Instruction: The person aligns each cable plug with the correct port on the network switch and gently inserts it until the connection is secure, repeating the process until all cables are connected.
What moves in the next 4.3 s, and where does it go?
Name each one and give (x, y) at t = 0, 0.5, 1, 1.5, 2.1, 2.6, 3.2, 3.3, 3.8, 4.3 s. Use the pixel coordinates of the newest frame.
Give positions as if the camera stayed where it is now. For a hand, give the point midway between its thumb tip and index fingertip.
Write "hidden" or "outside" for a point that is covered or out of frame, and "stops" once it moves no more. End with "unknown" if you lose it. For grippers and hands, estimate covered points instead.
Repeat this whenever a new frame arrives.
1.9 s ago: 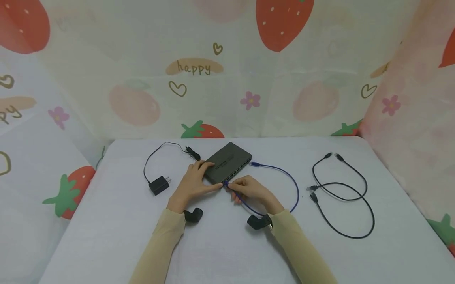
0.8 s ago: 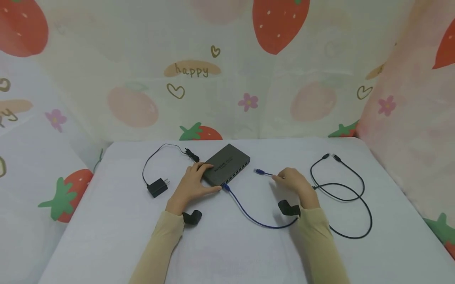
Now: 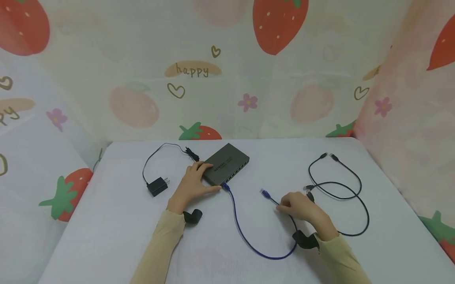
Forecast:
blue ethernet cable: (270, 258) (270, 263) (249, 247) (251, 249) (249, 248) (248, 248) (248, 248) (248, 248) (248, 248) (247, 244)
black ethernet cable: (368, 222) (368, 222) (368, 222) (368, 219) (358, 213) (330, 205) (304, 193) (301, 192) (298, 191) (297, 190)
left hand: (215, 174) (227, 182) (287, 263) (289, 267) (288, 263) (287, 264) (284, 266) stops
right hand: (274, 206) (277, 213) (278, 212) (304, 194) (293, 182) (267, 179) (243, 176) (240, 178) (234, 178) (232, 179)

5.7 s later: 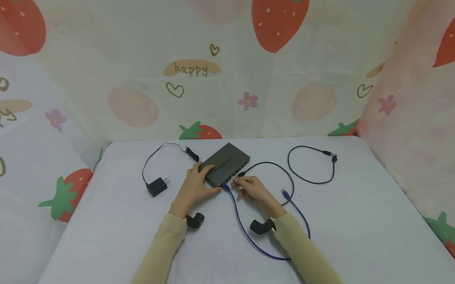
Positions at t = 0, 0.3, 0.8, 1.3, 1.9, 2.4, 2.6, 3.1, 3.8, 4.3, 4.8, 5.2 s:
right hand: (231, 180) (231, 180) (230, 181) (231, 186) (231, 185) (230, 184) (230, 184) (238, 176) (234, 185) (233, 190) (245, 175) (275, 171)

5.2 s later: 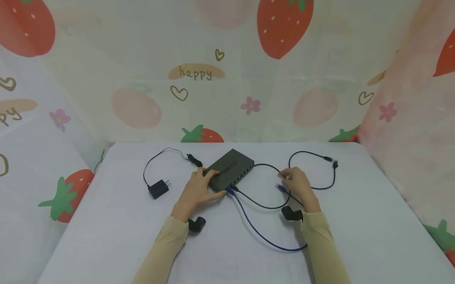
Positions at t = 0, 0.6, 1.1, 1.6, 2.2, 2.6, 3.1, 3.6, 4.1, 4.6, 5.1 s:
black ethernet cable: (289, 194) (300, 194) (315, 197) (303, 205) stops
black ethernet cable: (290, 166) (290, 166) (290, 166) (290, 166) (293, 178) (293, 177) (297, 179) (297, 181) (298, 184) (300, 187) (302, 193)
right hand: (276, 174) (287, 174) (302, 185) (302, 203) (319, 174) (327, 164) (331, 163) (329, 143) (291, 150) (258, 169) (246, 183)

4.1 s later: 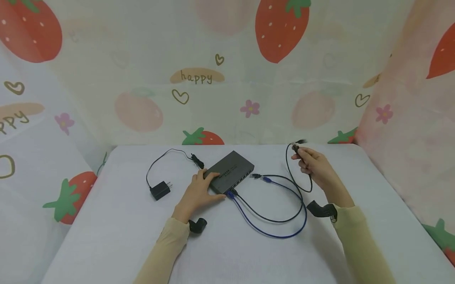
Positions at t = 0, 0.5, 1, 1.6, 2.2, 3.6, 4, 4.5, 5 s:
black ethernet cable: (294, 182) (299, 186) (301, 192) stops
right hand: (289, 151) (257, 170) (246, 184) (239, 189) (239, 183) (238, 182) stops

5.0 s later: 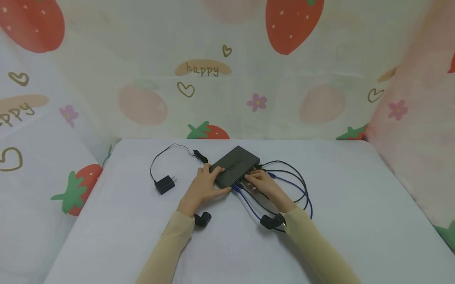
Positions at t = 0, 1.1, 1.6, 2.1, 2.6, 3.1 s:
right hand: (242, 176) (246, 181) (253, 172) (262, 168) (259, 170) (258, 171)

